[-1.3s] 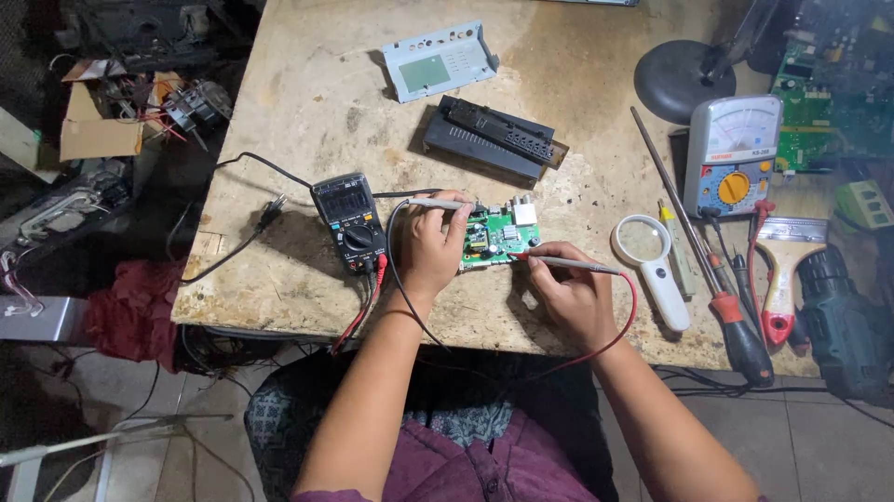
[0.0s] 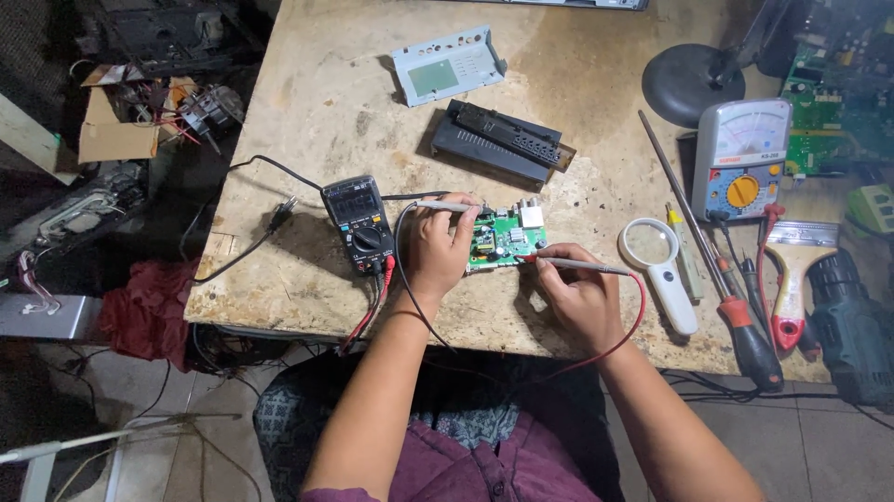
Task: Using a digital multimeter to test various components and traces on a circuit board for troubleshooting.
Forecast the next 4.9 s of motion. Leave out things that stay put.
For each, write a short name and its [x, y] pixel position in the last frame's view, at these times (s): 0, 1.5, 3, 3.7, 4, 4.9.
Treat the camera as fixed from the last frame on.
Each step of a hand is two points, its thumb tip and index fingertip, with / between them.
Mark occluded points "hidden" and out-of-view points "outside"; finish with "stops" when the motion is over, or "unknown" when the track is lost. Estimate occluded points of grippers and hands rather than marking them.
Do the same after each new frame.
grey multimeter probe with red tip and lead: [573, 264] [573, 264] [579, 208] [561, 226] [564, 220] [570, 211]
grey multimeter probe with black tip and lead: [451, 206] [451, 205] [443, 231] [449, 252] [447, 248] [441, 252]
left hand: [474, 210]/[471, 209] [474, 210]/[471, 208] [455, 203]/[459, 193] [474, 235]/[458, 228] stops
right hand: [543, 262]/[536, 254] [540, 262]/[535, 254] [551, 212]/[564, 189] [540, 229]/[555, 211] [541, 225]/[560, 206] [545, 215]/[564, 193]

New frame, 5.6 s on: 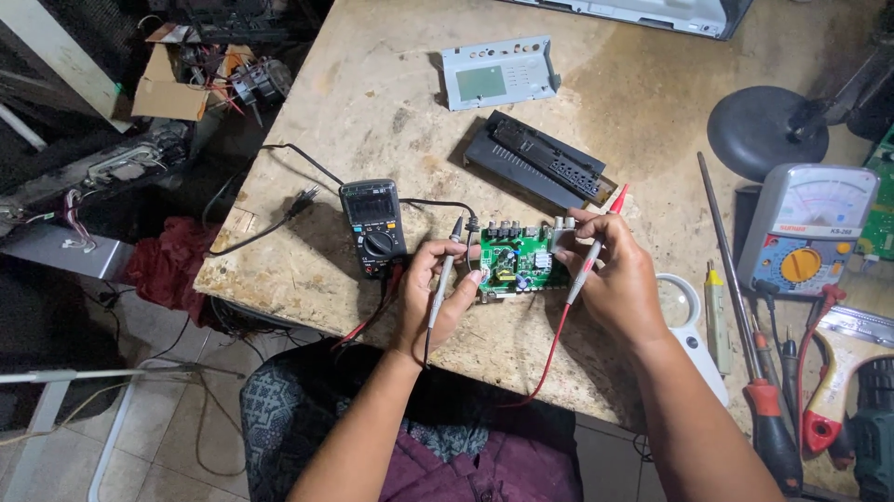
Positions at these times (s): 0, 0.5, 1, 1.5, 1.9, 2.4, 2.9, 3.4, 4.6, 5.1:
grey multimeter probe with red tip and lead: [591, 257] [589, 257] [585, 257] [586, 262] [588, 262] [589, 262] [594, 259] [611, 260] [600, 267] [604, 266]
right hand: [558, 253]/[585, 237] [555, 256]/[580, 241] [559, 255]/[580, 240] [559, 255]/[581, 242] [557, 255]/[581, 244] [564, 248]/[585, 244] [567, 250]/[587, 247] [570, 247]/[598, 257] [568, 256]/[595, 266] [564, 248]/[592, 255]

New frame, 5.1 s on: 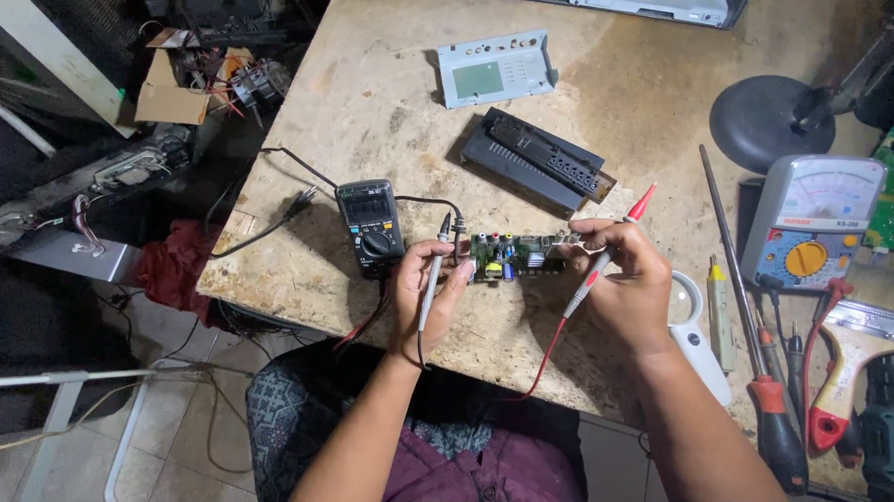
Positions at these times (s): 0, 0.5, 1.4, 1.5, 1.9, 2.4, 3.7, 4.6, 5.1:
small green circuit board: [517, 258] [522, 267] [522, 278] [524, 275] [521, 261] [526, 254] [531, 256] [538, 260] [537, 262]
grey multimeter probe with red tip and lead: [601, 264] [589, 260] [591, 255] [592, 246] [604, 251] [607, 254] [613, 253] stops
grey multimeter probe with black tip and lead: [433, 276] [444, 278] [439, 260] [443, 255] [453, 258] [443, 298] stops
left hand: [468, 265]/[452, 252] [480, 266]/[468, 253] [479, 246]/[460, 228] [475, 241]/[459, 226] [462, 248]/[456, 223] [462, 278]/[459, 247] [469, 285]/[466, 281] [475, 291]/[473, 283] [475, 289]/[473, 282]
right hand: [561, 245]/[588, 252] [565, 242]/[583, 244] [574, 274]/[598, 256] [571, 264]/[594, 252] [566, 255]/[607, 244] [578, 248]/[609, 248] [580, 234]/[608, 242] [584, 228]/[609, 233] [583, 228]/[608, 234]

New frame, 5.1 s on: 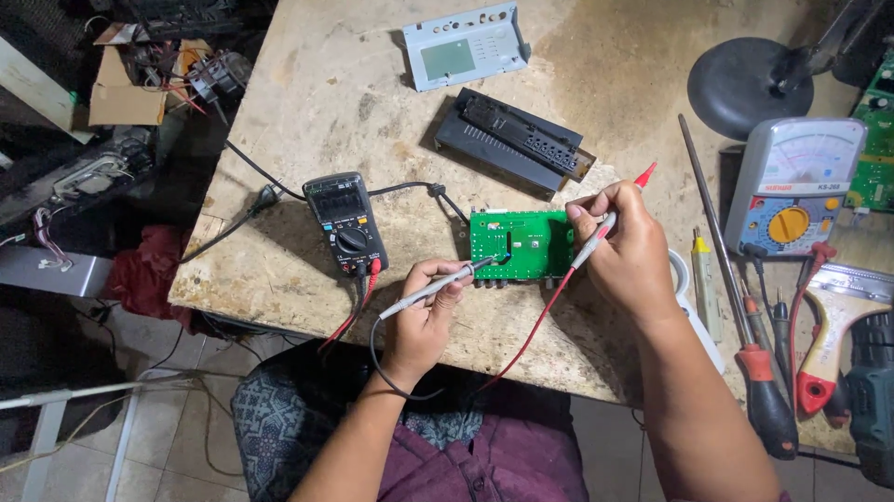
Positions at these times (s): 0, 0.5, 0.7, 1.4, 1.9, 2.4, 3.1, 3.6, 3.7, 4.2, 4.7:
grey multimeter probe with red tip and lead: [602, 230] [604, 229] [618, 223] [620, 221] [646, 216] [647, 218] [627, 222] [618, 222] [617, 222] [604, 225] [678, 296]
grey multimeter probe with black tip and lead: [429, 289] [426, 288] [426, 288] [427, 288] [428, 288] [427, 289] [427, 289] [431, 291] [431, 292] [429, 289] [463, 346]
left hand: [458, 279]/[456, 272] [455, 277]/[455, 268] [456, 277]/[456, 268] [458, 277]/[457, 268] [457, 278]/[457, 269] [457, 278]/[455, 269] [455, 279]/[455, 270] [457, 279]/[457, 273] [458, 280]/[458, 272] [452, 278]/[452, 270] [496, 325]/[482, 306]
right hand: [565, 208]/[591, 212] [572, 206]/[593, 207] [582, 199]/[598, 203] [577, 205]/[599, 196] [603, 176]/[591, 196] [609, 177]/[596, 198] [579, 205]/[590, 197] [569, 219]/[590, 199] [571, 212]/[592, 198] [568, 211]/[584, 204] [624, 274]/[634, 256]

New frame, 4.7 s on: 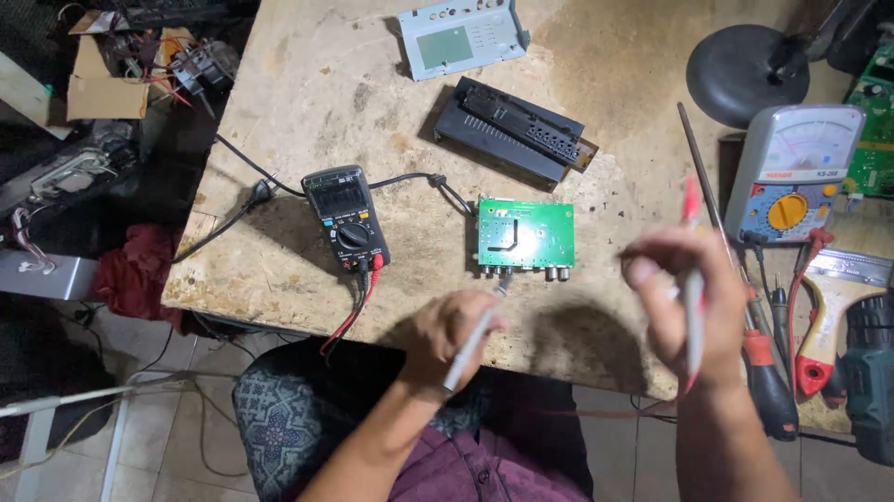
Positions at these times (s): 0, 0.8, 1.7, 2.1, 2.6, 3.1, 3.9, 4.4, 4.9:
small green circuit board: [525, 236] [525, 236] [538, 258] [530, 283] [533, 281] [535, 284] stops
grey multimeter probe with red tip and lead: [693, 286] [718, 299] [715, 324] stops
grey multimeter probe with black tip and lead: [472, 340] [695, 285] [696, 261] stops
left hand: [505, 318]/[491, 299] [458, 238]/[458, 226] [484, 271]/[479, 240] [497, 306]/[474, 267] [490, 304]/[471, 275] [487, 304]/[472, 278] [488, 309]/[472, 282] [491, 310]/[473, 284] [497, 314]/[477, 289]
right hand: [634, 264]/[644, 246] [696, 311]/[701, 298] [591, 301]/[589, 283] [581, 309]/[574, 308] [585, 310]/[576, 311] stops

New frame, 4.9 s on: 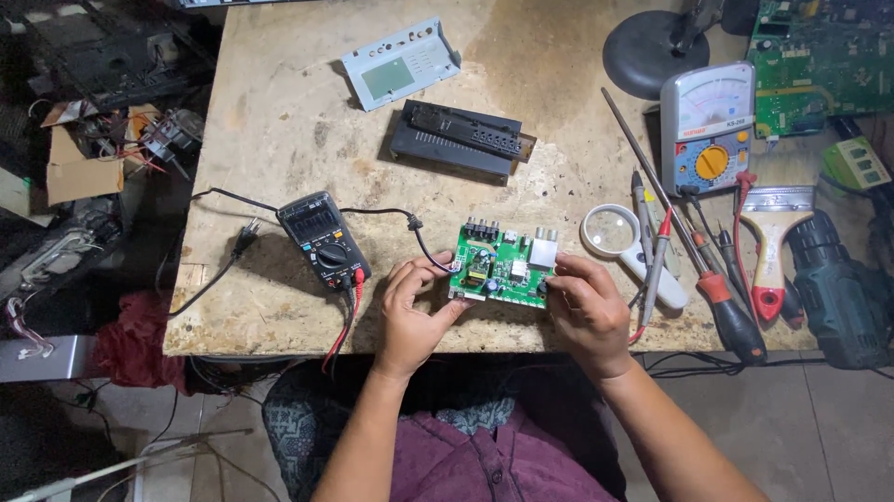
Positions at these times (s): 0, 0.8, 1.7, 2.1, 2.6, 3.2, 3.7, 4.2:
small green circuit board: [503, 266] [499, 267] [491, 258] [489, 260] [483, 261] [480, 264] [482, 237] [485, 233]
left hand: [472, 297]/[448, 277] [470, 303]/[440, 283] [475, 297]/[441, 276] [473, 296]/[443, 273] [470, 295]/[446, 269] [466, 295]/[438, 265] [452, 270]/[425, 241] [470, 279]/[436, 244]
right hand: [551, 283]/[547, 283] [546, 283]/[543, 279] [542, 302]/[506, 259] [507, 273]/[504, 251] [505, 269]/[501, 252] [526, 290]/[528, 280] [533, 197]/[527, 203] [517, 201]/[513, 196]

